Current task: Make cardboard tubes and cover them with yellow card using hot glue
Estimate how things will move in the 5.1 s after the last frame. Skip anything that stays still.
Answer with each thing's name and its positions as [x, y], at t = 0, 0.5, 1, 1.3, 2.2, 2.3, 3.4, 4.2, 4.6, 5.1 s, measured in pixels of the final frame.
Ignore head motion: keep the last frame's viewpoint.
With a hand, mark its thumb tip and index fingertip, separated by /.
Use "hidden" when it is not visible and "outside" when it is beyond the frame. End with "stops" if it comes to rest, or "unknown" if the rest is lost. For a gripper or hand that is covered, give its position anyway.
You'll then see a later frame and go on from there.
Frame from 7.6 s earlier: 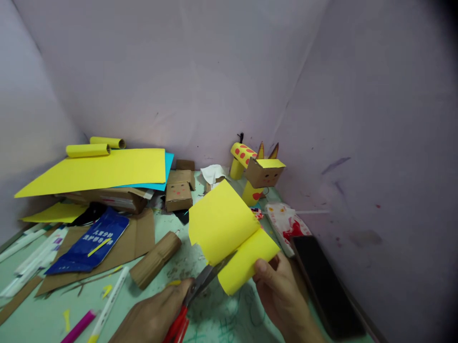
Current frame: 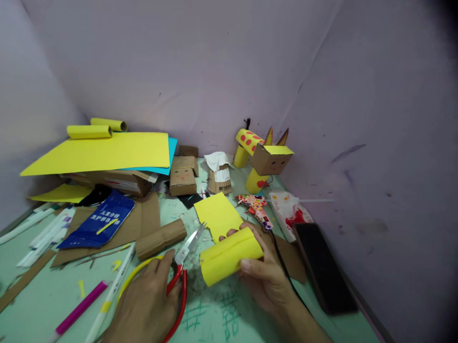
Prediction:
yellow-covered cardboard tube: [230, 256] [225, 289] [244, 309] [238, 293] [226, 312] [218, 293] [206, 278] [226, 260] [221, 267] [225, 271]
left hand: [171, 274]/[173, 252] [199, 285]/[196, 271] [218, 292]/[215, 274] [212, 284]/[206, 271] [226, 288]/[214, 260] [219, 276]/[205, 252] [183, 254]/[192, 260] [178, 250]/[182, 239] [207, 273]/[209, 278] [214, 290]/[216, 299]
right hand: [244, 264]/[244, 229] [228, 330]/[233, 271] [227, 328]/[229, 281] [229, 312]/[230, 283] [243, 331]/[219, 296] [242, 321]/[226, 266] [221, 295]/[227, 279] [242, 263]/[235, 267] [233, 277]/[225, 273] [243, 271]/[231, 274]

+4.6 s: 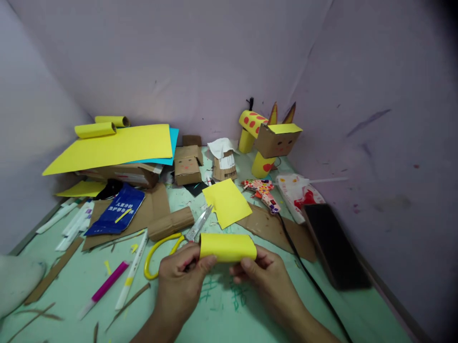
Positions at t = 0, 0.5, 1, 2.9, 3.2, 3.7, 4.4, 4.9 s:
yellow-covered cardboard tube: [228, 248] [231, 252] [226, 251] [210, 272] [117, 209] [125, 225] stops
small piece of yellow card: [227, 202] [227, 202] [227, 202] [227, 202] [227, 202] [225, 204] [249, 199] [230, 262]
brown cardboard tube: [170, 224] [170, 224] [170, 224] [170, 224] [170, 224] [172, 223] [219, 246] [197, 234]
left hand: [213, 253]/[215, 257] [219, 267]/[222, 275] [216, 261]/[217, 268] unknown
right hand: [238, 256]/[231, 253] [247, 251]/[236, 253] [243, 254]/[240, 267] [188, 300]/[187, 228] [250, 196]/[249, 192] [242, 213]/[240, 204] [265, 219]/[268, 220] [255, 276]/[251, 267]

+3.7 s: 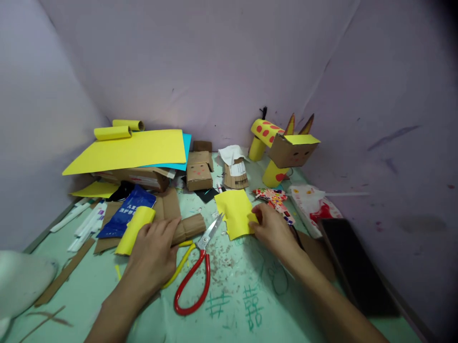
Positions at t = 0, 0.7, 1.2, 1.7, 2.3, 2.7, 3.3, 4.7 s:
small piece of yellow card: [236, 212] [267, 210] [245, 276] [246, 253] [241, 253] [240, 253] [240, 248] [253, 275]
brown cardboard tube: [185, 230] [233, 258] [211, 244] [246, 277] [249, 284] [251, 283] [249, 277] [256, 258]
left hand: [174, 241]/[180, 221] [221, 274]/[225, 248] [212, 258]/[203, 237] [238, 292]/[238, 263] [236, 295]/[244, 268] [236, 295]/[251, 270] [237, 294]/[250, 267] [242, 257]/[248, 256]
right hand: [255, 223]/[253, 214] [284, 232]/[286, 234] [272, 294]/[267, 283] [297, 292]/[290, 282] [283, 315]/[279, 321] [287, 306]/[275, 309] [279, 291]/[275, 287] [264, 266]/[261, 256]

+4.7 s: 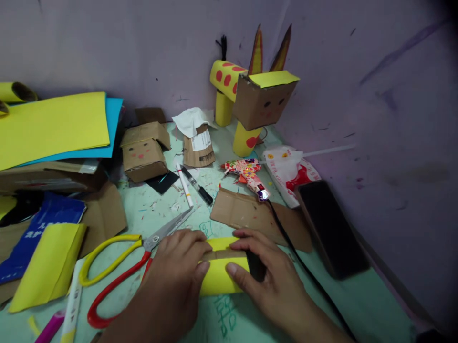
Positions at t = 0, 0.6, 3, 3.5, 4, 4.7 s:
small piece of yellow card: [223, 275] [222, 281] [203, 289] [208, 297] [214, 294] [211, 284]
brown cardboard tube: [223, 255] [223, 263] [206, 284] [207, 282] [214, 283] [211, 270]
left hand: [205, 261]/[215, 255] [204, 270]/[213, 259] [201, 305]/[210, 280] [193, 306]/[204, 276] [195, 297]/[205, 266] [193, 288]/[194, 260]
right hand: [233, 264]/[230, 250] [231, 275]/[227, 259] unknown

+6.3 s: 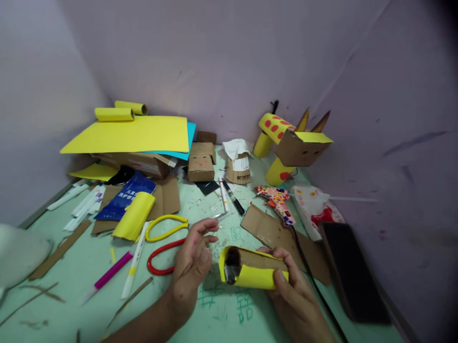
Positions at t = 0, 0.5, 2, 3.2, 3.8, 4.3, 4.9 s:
small piece of yellow card: [254, 276] [247, 282] hidden [251, 281] [248, 247] [242, 239] [241, 242]
brown cardboard tube: [253, 262] [250, 270] hidden [251, 271] [250, 267] [248, 263] [246, 269]
left hand: [208, 245]/[213, 225] [237, 287]/[239, 248] unknown
right hand: [278, 270]/[273, 257] [266, 276]/[265, 265] [295, 262]/[287, 258] [255, 279]/[264, 259] [257, 279]/[265, 264] [254, 276]/[264, 263] [313, 240]/[309, 234]

